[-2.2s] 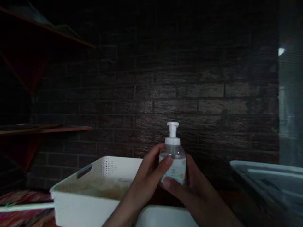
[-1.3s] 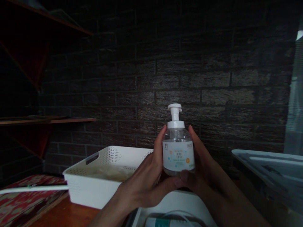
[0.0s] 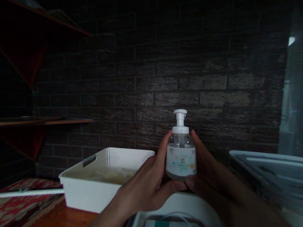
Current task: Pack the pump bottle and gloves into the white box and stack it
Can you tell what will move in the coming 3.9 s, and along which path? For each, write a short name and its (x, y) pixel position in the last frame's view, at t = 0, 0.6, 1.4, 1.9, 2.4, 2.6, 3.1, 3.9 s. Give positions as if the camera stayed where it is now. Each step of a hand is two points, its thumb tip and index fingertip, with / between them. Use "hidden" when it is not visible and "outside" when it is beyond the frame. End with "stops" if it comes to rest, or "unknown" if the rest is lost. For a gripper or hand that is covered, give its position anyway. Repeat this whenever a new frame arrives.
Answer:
clear pump bottle with white pump: (181, 154) (178, 155) (178, 160) stops
left hand: (186, 183)/(170, 133) (178, 171)/(166, 135) (184, 187)/(166, 134) (188, 190)/(168, 133) (179, 181)/(168, 134) stops

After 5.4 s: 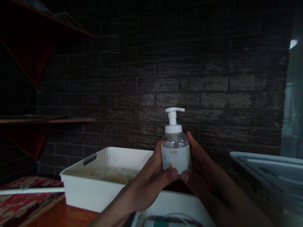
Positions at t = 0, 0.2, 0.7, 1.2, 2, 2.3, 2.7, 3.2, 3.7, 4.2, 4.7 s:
clear pump bottle with white pump: (175, 150) (173, 150) (171, 149) (170, 148) (171, 146) (170, 148) (169, 148) (169, 146) (170, 148) (169, 146) (169, 145)
left hand: (182, 169)/(179, 145) (179, 160)/(177, 145) (167, 151)/(171, 140) (173, 153)/(171, 139) (165, 147)/(164, 133) (171, 152)/(167, 134) (166, 147)/(164, 134) (170, 149)/(165, 131) (175, 151)/(168, 134) (170, 148)/(170, 136) (164, 148)/(166, 135)
right hand: (188, 171)/(189, 137) (183, 173)/(185, 136) (176, 178)/(174, 145) (172, 176)/(174, 145) (172, 171)/(173, 143) (169, 177)/(170, 146) (172, 174)/(168, 145) (171, 170)/(171, 144) (169, 175)/(172, 144) (169, 171)/(169, 145) (173, 167)/(171, 146)

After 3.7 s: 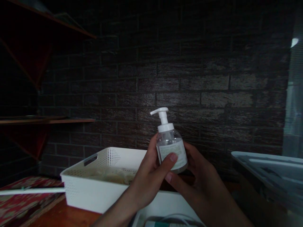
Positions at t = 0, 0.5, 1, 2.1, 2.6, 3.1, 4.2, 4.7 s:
clear pump bottle with white pump: (170, 148) (169, 146) (169, 145) (169, 149) (170, 151) (171, 150) (177, 154) (179, 159)
left hand: (175, 151)/(168, 134) (170, 148)/(170, 136) (164, 148)/(166, 135) (170, 149)/(165, 134) (180, 157)/(171, 141) (185, 161)/(173, 137) (190, 182)/(180, 147) (179, 178)/(179, 143)
right hand: (169, 175)/(172, 144) (169, 171)/(169, 145) (173, 167)/(171, 146) (167, 177)/(168, 148) (171, 175)/(170, 145) (174, 172)/(173, 142) (177, 169)/(176, 144) (176, 177)/(177, 144)

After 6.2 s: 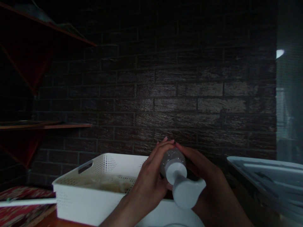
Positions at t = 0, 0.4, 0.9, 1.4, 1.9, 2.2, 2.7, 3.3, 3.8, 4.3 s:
clear pump bottle with white pump: (175, 168) (174, 168) (174, 174) (177, 191) (174, 167) (172, 160) (170, 159) (170, 161) (173, 166) (178, 171)
left hand: (169, 175)/(176, 147) (176, 178)/(175, 146) (178, 207)/(181, 168) (168, 211)/(189, 172) (163, 154)/(185, 158) (160, 146)/(182, 152) (158, 145)/(179, 151) (160, 146)/(183, 156) (172, 160)/(179, 157) (187, 193)/(180, 163)
right hand: (180, 182)/(174, 146) (178, 181)/(171, 150) (173, 186)/(167, 159) (170, 179)/(171, 164) (189, 159)/(185, 145) (185, 155)/(181, 141) (184, 155)/(180, 146) (185, 160)/(180, 149) (182, 165)/(179, 157) (200, 165)/(199, 172)

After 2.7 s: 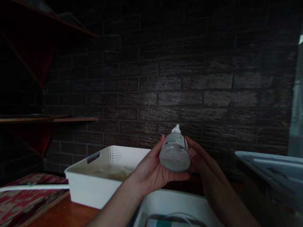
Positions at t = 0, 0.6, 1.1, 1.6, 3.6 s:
clear pump bottle with white pump: (175, 151) (175, 153) (178, 159) (184, 164) (184, 199)
left hand: (162, 138)/(185, 144) (164, 139)/(189, 149) (178, 153)/(184, 150) (193, 185)/(185, 156) (181, 221)/(187, 180)
right hand: (191, 148)/(186, 139) (192, 152)/(185, 142) (188, 158)/(184, 150) (209, 158)/(207, 165) outside/(190, 183)

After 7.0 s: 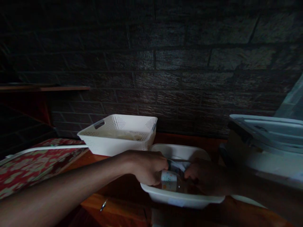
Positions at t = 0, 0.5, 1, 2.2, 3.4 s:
right hand: (193, 190)/(194, 192) (190, 186)/(190, 188) (201, 165)/(199, 148) (206, 174)/(196, 153) (200, 173)/(193, 157)

